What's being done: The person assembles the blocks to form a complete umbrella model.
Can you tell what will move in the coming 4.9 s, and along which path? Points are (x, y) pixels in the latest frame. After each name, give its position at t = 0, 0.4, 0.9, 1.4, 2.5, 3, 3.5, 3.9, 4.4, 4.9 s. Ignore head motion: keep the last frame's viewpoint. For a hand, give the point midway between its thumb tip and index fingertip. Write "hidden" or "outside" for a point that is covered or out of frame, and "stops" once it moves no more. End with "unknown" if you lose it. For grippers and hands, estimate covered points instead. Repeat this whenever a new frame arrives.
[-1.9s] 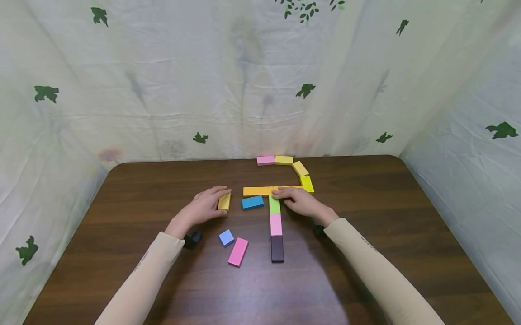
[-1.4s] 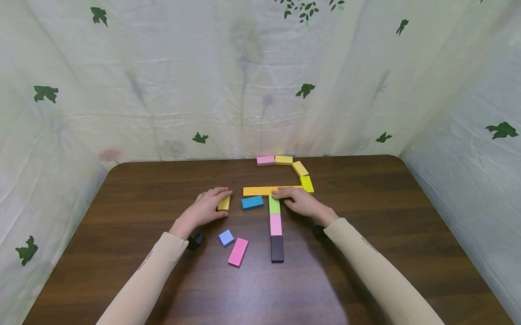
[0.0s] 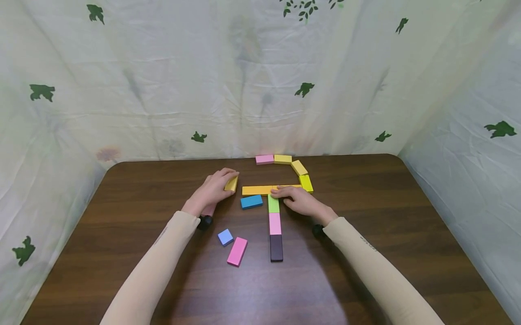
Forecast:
pale yellow block: (231, 184) (236, 179) (241, 176) (245, 176) (251, 165) (250, 164) (250, 164) (252, 164) (250, 165) (247, 167)
left hand: (229, 181) (234, 176) (238, 174) (241, 175) (244, 171) (243, 170) (243, 169) (243, 169) (239, 169) (226, 170)

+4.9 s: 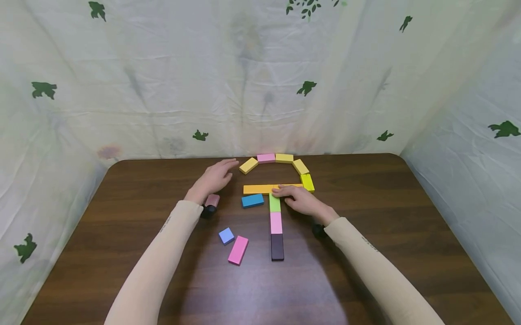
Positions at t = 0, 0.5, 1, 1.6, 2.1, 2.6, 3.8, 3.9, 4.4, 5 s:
light pink block: (212, 202) (212, 202) (211, 206) (211, 206) (219, 198) (231, 187) (238, 181) stops
left hand: (227, 168) (212, 188) (207, 204) (208, 205) (216, 196) (228, 185) (233, 180) (233, 180) (236, 176) (240, 173)

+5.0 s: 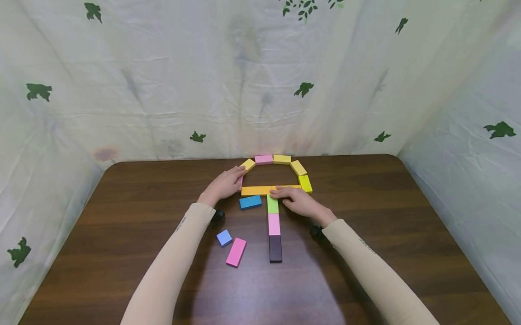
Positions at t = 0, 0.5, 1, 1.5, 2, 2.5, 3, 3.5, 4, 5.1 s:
blue rectangular block: (250, 202) (250, 202) (250, 202) (250, 202) (250, 202) (251, 202) (250, 205) (246, 208) (248, 215) (258, 267)
left hand: (238, 175) (235, 175) (229, 180) (231, 181) (239, 199) (243, 203) (242, 206) (239, 207) (240, 216) (251, 267)

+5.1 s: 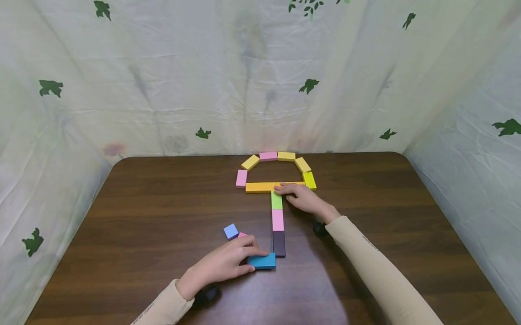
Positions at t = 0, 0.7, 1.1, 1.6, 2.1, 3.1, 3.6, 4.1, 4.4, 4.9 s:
blue rectangular block: (261, 262) (264, 271) (270, 272) stops
hot pink block: (243, 236) (243, 236) (243, 236) (243, 236) (243, 236) (241, 248) (239, 256) (242, 263) (241, 267) (245, 276)
left hand: (255, 261) (260, 276) (266, 278) (268, 277) (268, 276) (242, 248) (238, 256) (240, 263) (238, 268) (242, 278)

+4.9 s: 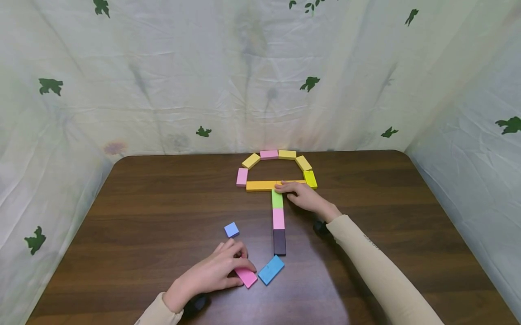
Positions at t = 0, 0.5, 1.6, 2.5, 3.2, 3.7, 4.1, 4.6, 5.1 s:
left hand: (242, 277) (245, 276) (241, 272) (233, 264) (252, 269) (259, 278) (258, 279) (246, 272) (243, 275)

